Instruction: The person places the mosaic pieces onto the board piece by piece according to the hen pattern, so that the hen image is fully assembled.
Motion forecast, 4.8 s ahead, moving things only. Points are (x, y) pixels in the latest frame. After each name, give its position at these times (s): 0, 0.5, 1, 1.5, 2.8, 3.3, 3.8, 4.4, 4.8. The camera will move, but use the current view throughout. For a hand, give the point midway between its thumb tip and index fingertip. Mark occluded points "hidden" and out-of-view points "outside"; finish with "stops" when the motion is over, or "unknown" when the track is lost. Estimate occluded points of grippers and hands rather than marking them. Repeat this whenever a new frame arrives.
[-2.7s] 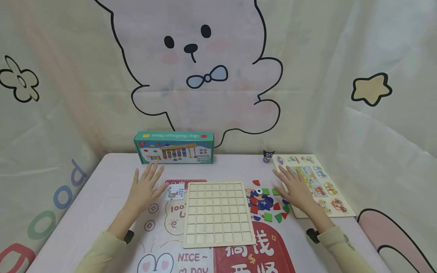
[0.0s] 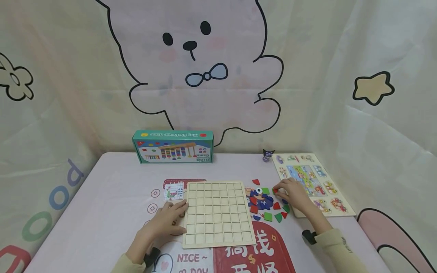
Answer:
red triangle mosaic piece: (276, 190) (261, 189) (243, 192) (232, 194) (206, 194) (198, 197) (193, 200) stops
right hand: (278, 193) (263, 192) (245, 194) (234, 196) (207, 198) (199, 200) (194, 203) stops

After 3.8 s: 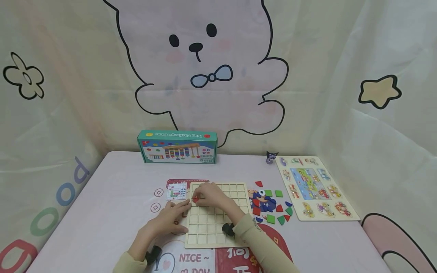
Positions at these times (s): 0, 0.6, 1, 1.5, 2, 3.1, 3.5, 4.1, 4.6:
right hand: (196, 203) (198, 204) (200, 203) (208, 198) (227, 190) (256, 186) (260, 186) stops

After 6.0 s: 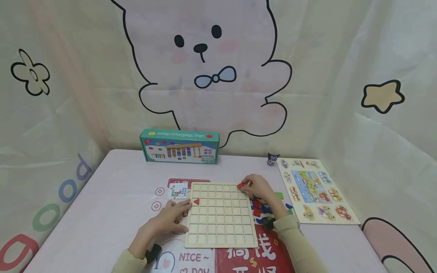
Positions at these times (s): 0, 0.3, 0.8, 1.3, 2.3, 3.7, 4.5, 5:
red quarter-circle mosaic piece: (240, 186) (234, 187) (227, 189) (219, 189) (205, 194) stops
right hand: (244, 188) (238, 189) (231, 190) (223, 191) (209, 195) (210, 193) (226, 193) (241, 193)

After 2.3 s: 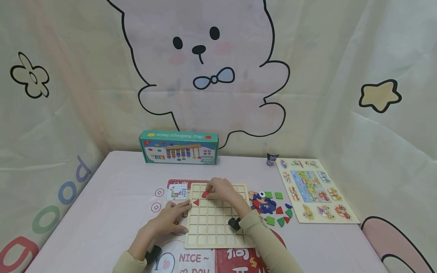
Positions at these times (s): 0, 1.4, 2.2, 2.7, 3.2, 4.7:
right hand: (209, 196) (209, 194) (226, 193) (241, 193) (255, 194) (266, 196)

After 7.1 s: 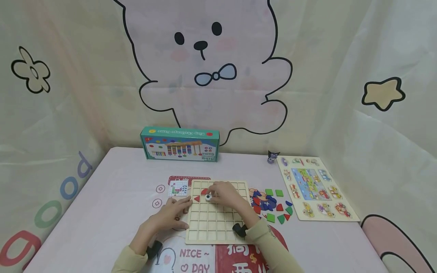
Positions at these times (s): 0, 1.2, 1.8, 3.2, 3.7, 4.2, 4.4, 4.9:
right hand: (209, 198) (206, 200) (200, 200) (229, 196) (250, 193) (267, 194) (272, 193) (273, 193)

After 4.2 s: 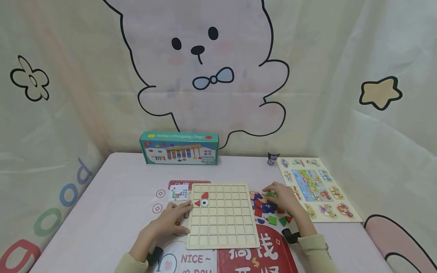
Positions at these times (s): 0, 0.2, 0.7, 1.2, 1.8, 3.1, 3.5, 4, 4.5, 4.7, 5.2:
green square mosaic piece: (270, 194) (270, 194) (270, 193) (271, 192) (260, 191) (219, 203) (212, 206) (205, 209) stops
right hand: (268, 196) (272, 195) (274, 195) (276, 194) (265, 193) (224, 203) (216, 206) (210, 209) stops

